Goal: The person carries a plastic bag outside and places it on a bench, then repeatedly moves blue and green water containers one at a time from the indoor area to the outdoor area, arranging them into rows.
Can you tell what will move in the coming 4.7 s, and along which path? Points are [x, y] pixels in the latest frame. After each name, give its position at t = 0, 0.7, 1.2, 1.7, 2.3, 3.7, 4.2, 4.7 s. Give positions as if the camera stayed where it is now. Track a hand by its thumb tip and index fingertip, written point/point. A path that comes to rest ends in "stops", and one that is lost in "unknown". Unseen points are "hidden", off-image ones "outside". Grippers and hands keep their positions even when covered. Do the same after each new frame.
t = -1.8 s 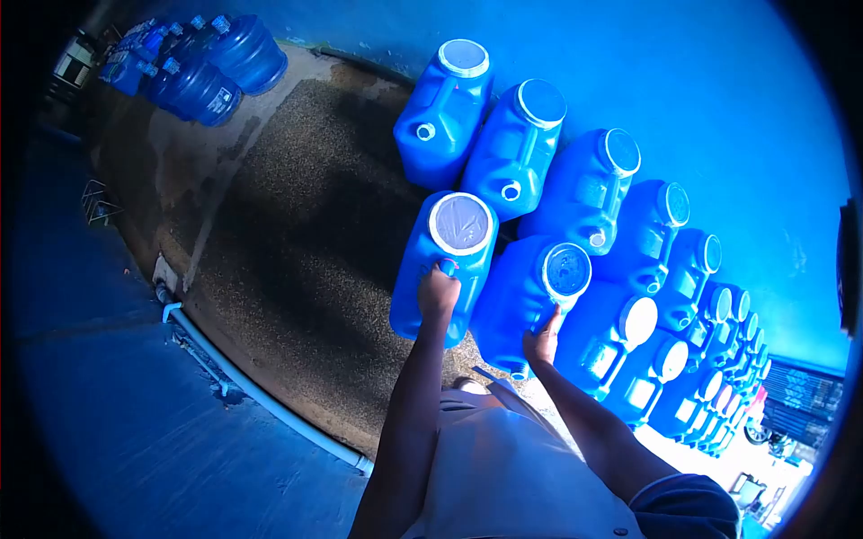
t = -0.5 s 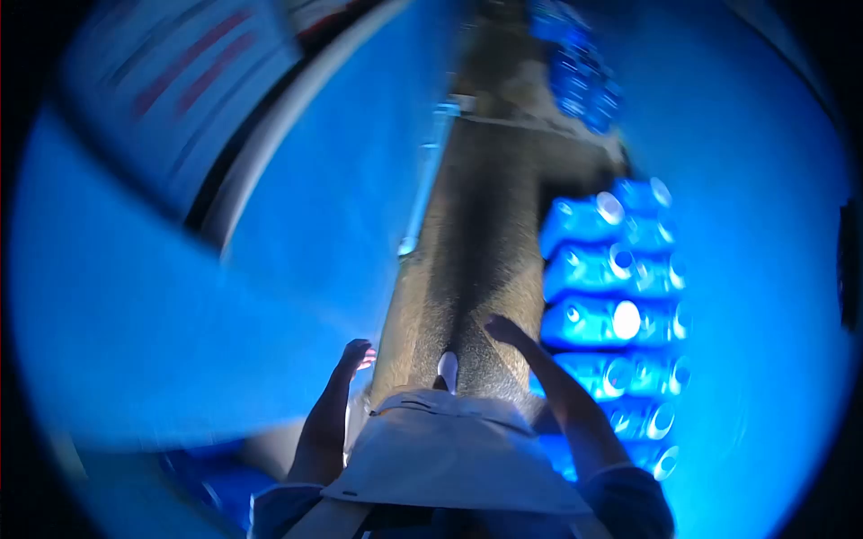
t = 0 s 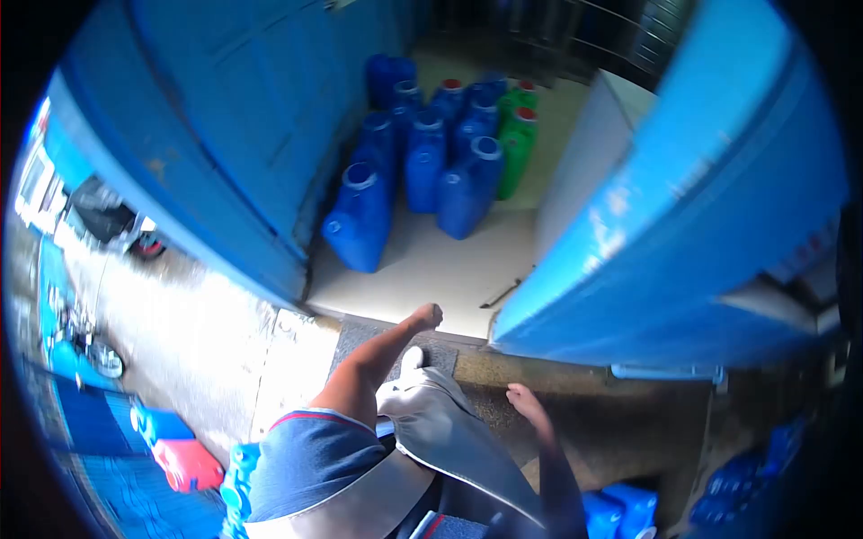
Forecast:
blue water container with white-rimmed dark blue cap: [357, 220] [354, 197] [356, 205] [376, 243] [399, 307] [632, 428] [669, 439] [677, 463]
left hand: [443, 319]/[442, 316] [346, 189]/[342, 189] [355, 195]/[354, 199] [377, 241]/[375, 244] [395, 318]/[392, 320] [664, 435]/[666, 430] [698, 449]/[700, 447] [702, 479]/[702, 479]
right hand: [508, 390]/[509, 384] [399, 257]/[401, 260] [427, 304]/[429, 306] [448, 335]/[449, 335] [463, 437]/[462, 434] [652, 488]/[652, 492] [672, 491]/[663, 507] [675, 495]/[666, 509]

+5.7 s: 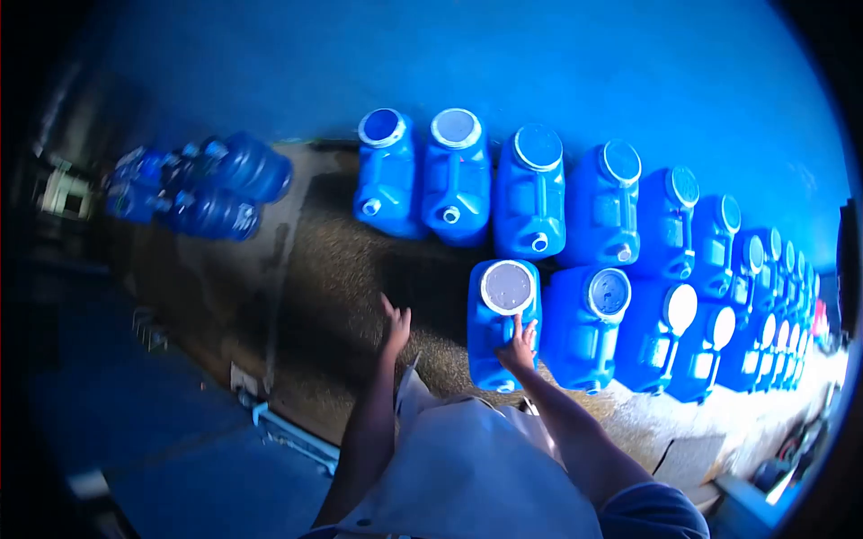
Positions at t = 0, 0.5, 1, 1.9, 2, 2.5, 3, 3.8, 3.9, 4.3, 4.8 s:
left hand: [405, 309]/[383, 294] outside outside unknown
right hand: [498, 347]/[523, 313] [641, 431]/[644, 421] outside outside outside outside outside outside outside outside [724, 517]/[721, 516]

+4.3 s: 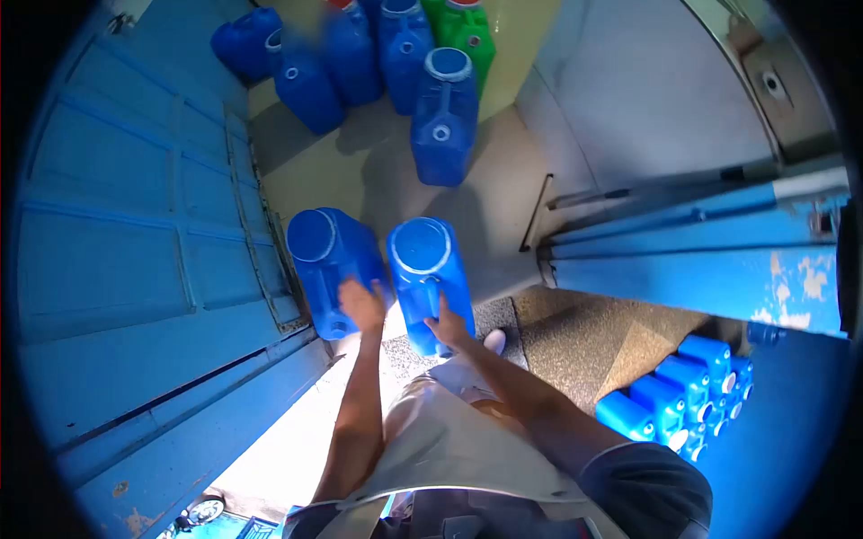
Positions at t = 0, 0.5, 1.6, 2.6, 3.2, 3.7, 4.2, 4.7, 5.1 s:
blue water container with white-rimmed light blue cap: [429, 286] [413, 258] [577, 318] [701, 284] [719, 300] [731, 324] stops
left hand: [374, 280]/[353, 276] [458, 280]/[455, 285] [630, 357]/[628, 358] [740, 301]/[739, 296] [753, 319]/[753, 317] [757, 339]/[763, 338] [746, 263]/[743, 260] [690, 304]/[684, 301] [626, 355]/[622, 350]
right hand: [431, 321]/[445, 294] [582, 385]/[587, 381] [638, 421]/[637, 417] [720, 366]/[714, 379] [719, 367]/[714, 381] [723, 367]/[718, 380] [732, 357]/[726, 357] [705, 366]/[703, 364] [658, 374]/[657, 368]

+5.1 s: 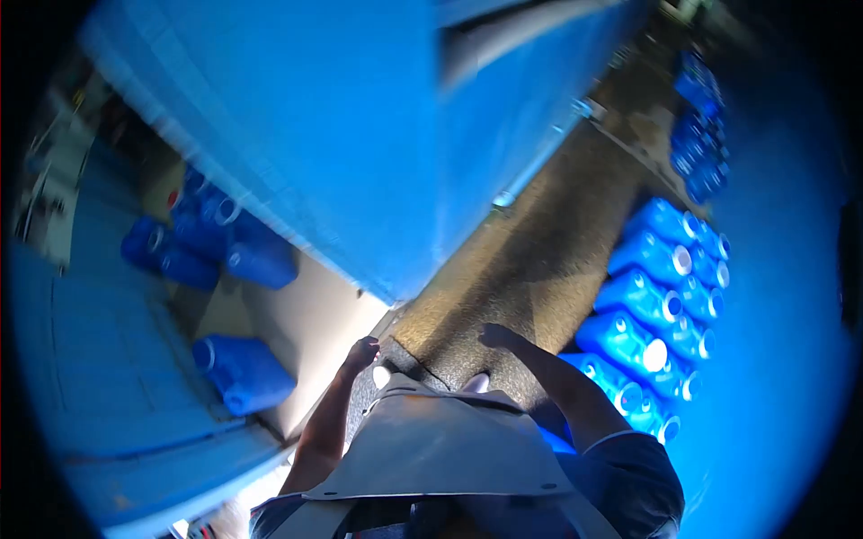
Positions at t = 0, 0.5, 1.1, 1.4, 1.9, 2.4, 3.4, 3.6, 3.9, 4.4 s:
blue water container with plain blue cap: [245, 373] [234, 378] [246, 375] [270, 382] [311, 407] [368, 386] [609, 202] [627, 181] [655, 161] [683, 165]
left hand: [380, 344]/[382, 341] [224, 385]/[220, 383] [234, 378]/[237, 382] [262, 385]/[265, 390] [310, 421]/[311, 426] [370, 400]/[366, 403] [611, 199]/[606, 196] [628, 177]/[625, 173] [653, 156]/[651, 153] [679, 161]/[679, 160]
right hand: [479, 338]/[480, 333] [273, 357]/[275, 354] [329, 374]/[333, 370] [359, 377]/[361, 374] [434, 383]/[431, 379] [502, 403]/[502, 402] [656, 235]/[662, 242] [668, 218]/[673, 237] stops

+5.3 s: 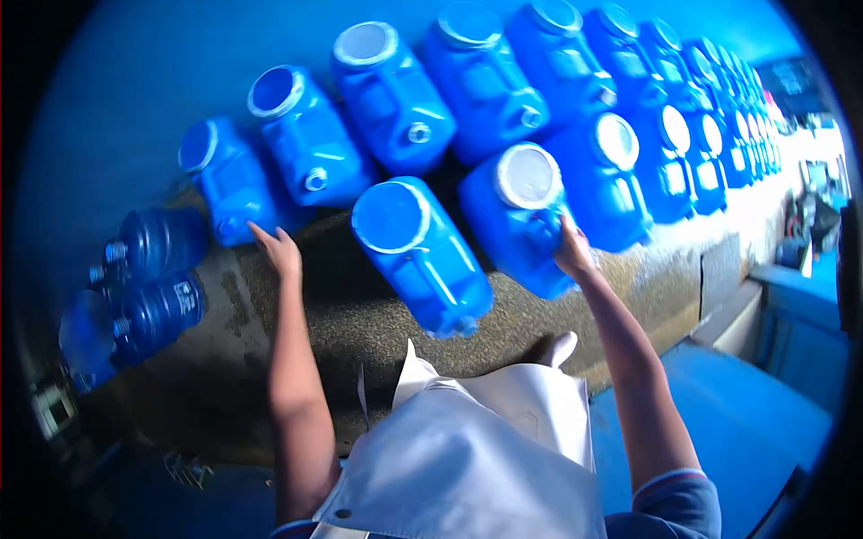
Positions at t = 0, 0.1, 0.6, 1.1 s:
left hand: [282, 229]/[252, 222] [349, 254]/[316, 239] [620, 293]/[610, 255] [826, 250]/[824, 236]
right hand: [564, 250]/[565, 218] [562, 249]/[564, 215] [725, 341]/[720, 332] [805, 327]/[801, 324]

